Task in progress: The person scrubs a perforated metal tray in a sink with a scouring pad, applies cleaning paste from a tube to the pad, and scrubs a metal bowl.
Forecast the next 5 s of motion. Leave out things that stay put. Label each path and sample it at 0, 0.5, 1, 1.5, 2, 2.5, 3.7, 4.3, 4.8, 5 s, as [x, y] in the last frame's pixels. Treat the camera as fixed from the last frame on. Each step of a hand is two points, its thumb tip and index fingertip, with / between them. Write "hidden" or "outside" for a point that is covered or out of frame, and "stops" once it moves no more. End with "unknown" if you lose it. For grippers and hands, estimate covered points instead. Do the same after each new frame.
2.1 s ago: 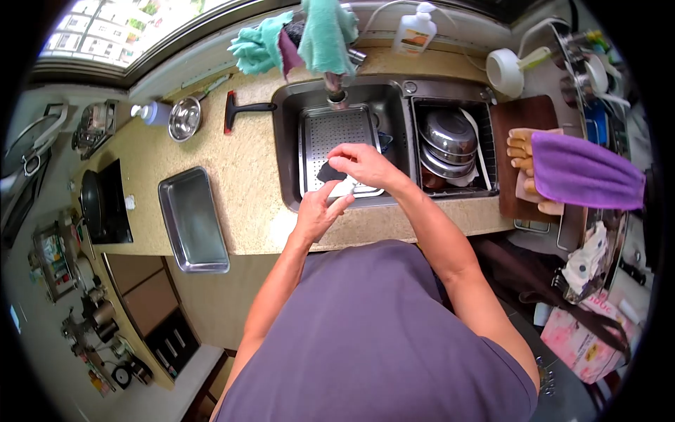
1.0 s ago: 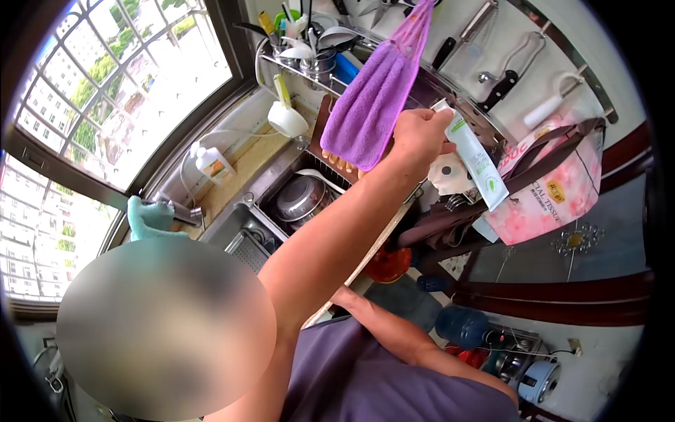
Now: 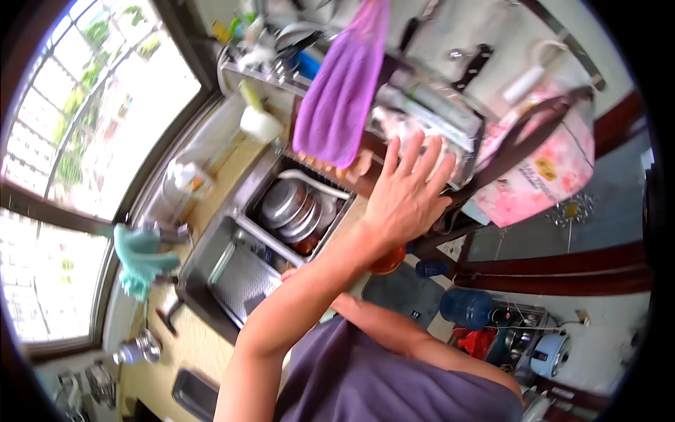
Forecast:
dark gray scouring pad: [255, 304] [255, 304] [253, 311] [236, 319] [237, 311] [235, 313] [234, 318] [234, 315] [229, 313] [234, 306]
left hand: [446, 202]/[450, 158] [245, 341]/[244, 336] [237, 355]/[237, 351] [229, 332]/[237, 329] [229, 323]/[231, 318] [224, 325]/[225, 315] [227, 321]/[230, 313] [225, 323]/[228, 313] [222, 320]/[229, 309] [220, 322]/[232, 313]
right hand: [293, 277]/[280, 276] [252, 292]/[251, 292] [247, 304]/[247, 303] [230, 309]/[226, 314] [230, 296]/[231, 295] [226, 301]/[226, 300] [231, 317]/[228, 315] [228, 308]/[228, 306] [227, 310]/[225, 305] [232, 305]/[229, 304]

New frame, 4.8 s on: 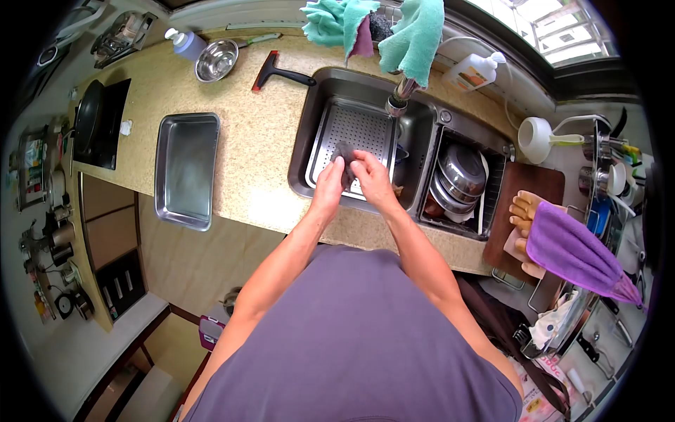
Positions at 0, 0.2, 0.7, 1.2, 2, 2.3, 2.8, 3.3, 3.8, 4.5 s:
dark gray scouring pad: [344, 161] [354, 162] [358, 158] [361, 155] [394, 164] [401, 183] [401, 170] [369, 176] [340, 183] [342, 183]
small round steel bowl: [216, 61] [216, 61] [216, 61] [214, 58] [328, 132] [343, 111] [351, 152] [347, 169] [349, 171] [351, 176]
left hand: [337, 160]/[351, 160] [334, 159]/[344, 162] [325, 145]/[325, 145] [221, 69]/[226, 72] [314, 155]/[309, 161] [325, 121]/[322, 123] [331, 163]/[326, 170] [333, 173]/[336, 167] [325, 159]/[333, 164] [326, 158]/[330, 163]
right hand: [354, 162]/[354, 154] [359, 164]/[355, 156] [355, 156]/[351, 149] [359, 155]/[355, 148] [393, 162]/[391, 155] [401, 180]/[399, 172] [399, 169]/[399, 159] [360, 160]/[357, 147] [346, 182]/[343, 180] [347, 177]/[348, 177]

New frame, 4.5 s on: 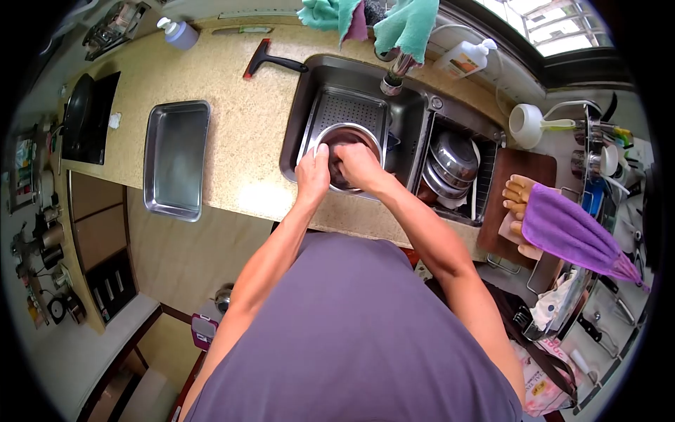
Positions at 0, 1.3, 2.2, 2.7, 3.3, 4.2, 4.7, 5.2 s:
dark gray scouring pad: [336, 166] [339, 162] [342, 164] [340, 164] [340, 165] [337, 167] [335, 168] [324, 174]
small round steel bowl: [347, 156] [354, 154] [360, 157] [364, 158] [362, 159] [357, 160] [352, 159] [339, 161]
left hand: [320, 139]/[324, 146] [324, 141]/[330, 152] [330, 145]/[334, 153] [324, 145]/[333, 157] [327, 144]/[332, 158] [325, 150]/[331, 158] [318, 146]/[329, 159] [311, 153]/[319, 160]
right hand: [342, 160]/[342, 161] [347, 167]/[343, 160] [346, 156]/[346, 154] [342, 153]/[341, 155] [343, 158]/[342, 159] [352, 153]/[354, 151] [337, 160]/[338, 161] [324, 171]/[324, 171]

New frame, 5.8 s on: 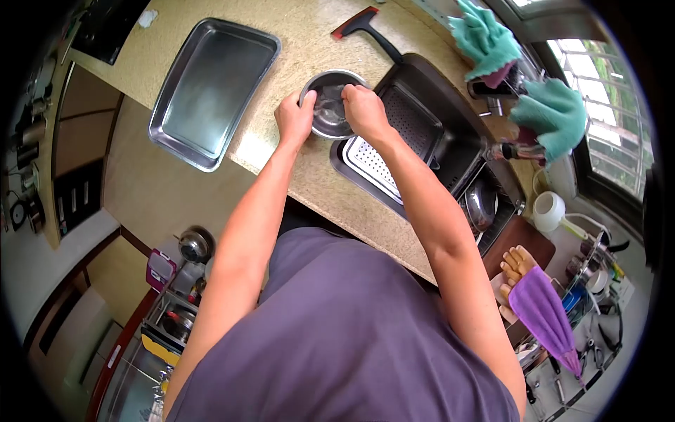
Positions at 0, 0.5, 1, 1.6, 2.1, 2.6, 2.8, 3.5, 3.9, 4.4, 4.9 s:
dark gray scouring pad: [340, 108] [320, 104] [321, 99] [320, 104] [316, 99] [329, 121] hidden hidden hidden hidden [328, 115]
left hand: [313, 93]/[308, 101] [309, 107]/[303, 97] [311, 109]/[302, 97] [308, 108]/[299, 96] [307, 105]/[297, 90] [307, 105]/[298, 90] [306, 103]/[298, 89] [305, 100]/[297, 86] stops
right hand: [346, 97]/[345, 93] [327, 98]/[325, 98] [326, 91]/[329, 92] [322, 102]/[324, 101] [321, 95]/[321, 95] [335, 130]/[334, 130] [337, 112]/[334, 103] [324, 122]/[316, 112] [321, 125]/[316, 116] [320, 111]/[314, 99] [331, 113]/[334, 116]

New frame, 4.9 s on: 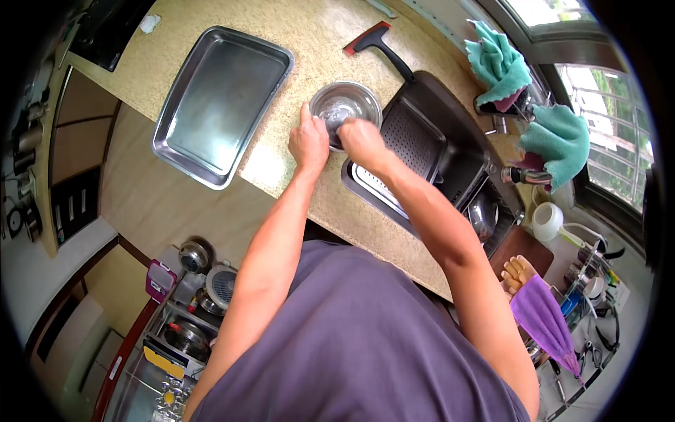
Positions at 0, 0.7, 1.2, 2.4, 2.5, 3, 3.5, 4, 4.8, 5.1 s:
dark gray scouring pad: [341, 134] [330, 117] [332, 129] [328, 110] [329, 120] [325, 106] [336, 114] [342, 113] [334, 120] [332, 119]
left hand: [316, 116]/[306, 100] [319, 123]/[310, 108] [319, 118]/[308, 104] [320, 111]/[313, 101] [317, 109]/[309, 99] [316, 106]/[310, 97] [324, 133]/[316, 116] [352, 151]/[355, 139] stops
right hand: [345, 133]/[347, 135] [336, 112]/[337, 113] [333, 120]/[332, 120] [333, 106]/[332, 108] [332, 118]/[331, 120] [330, 108]/[329, 109] [349, 120]/[341, 108] [342, 115]/[342, 117] [337, 114]/[339, 118] [336, 116]/[339, 119]

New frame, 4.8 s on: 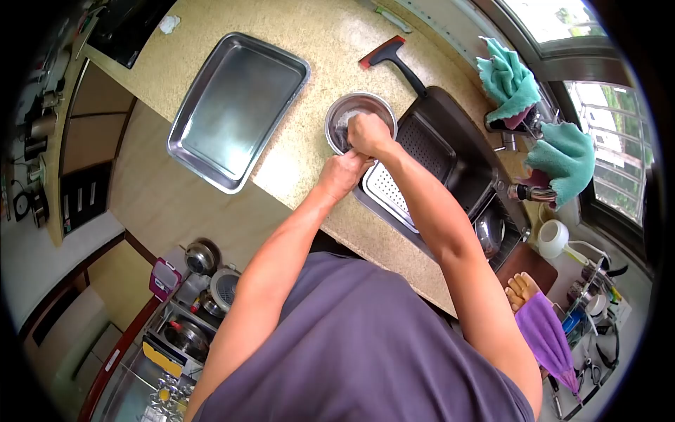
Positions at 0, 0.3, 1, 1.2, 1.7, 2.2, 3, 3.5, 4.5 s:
dark gray scouring pad: [347, 132] [345, 131] [341, 119] [340, 126] [341, 130] [348, 114] [340, 121] [344, 128] [347, 138]
left hand: [370, 164]/[368, 155] [368, 162]/[367, 154] [369, 161]/[365, 153] [371, 160]/[365, 151] [370, 158]/[366, 151] [370, 154]/[367, 146] [371, 159]/[365, 151] [377, 159]/[369, 156] [337, 143]/[335, 133]
right hand: [351, 126]/[352, 130] [349, 128]/[352, 132] [344, 112]/[345, 113] [344, 120]/[345, 120] [345, 129]/[348, 130] [349, 110]/[354, 110] [344, 113]/[348, 114] [349, 134]/[350, 135] [349, 140]/[351, 139]

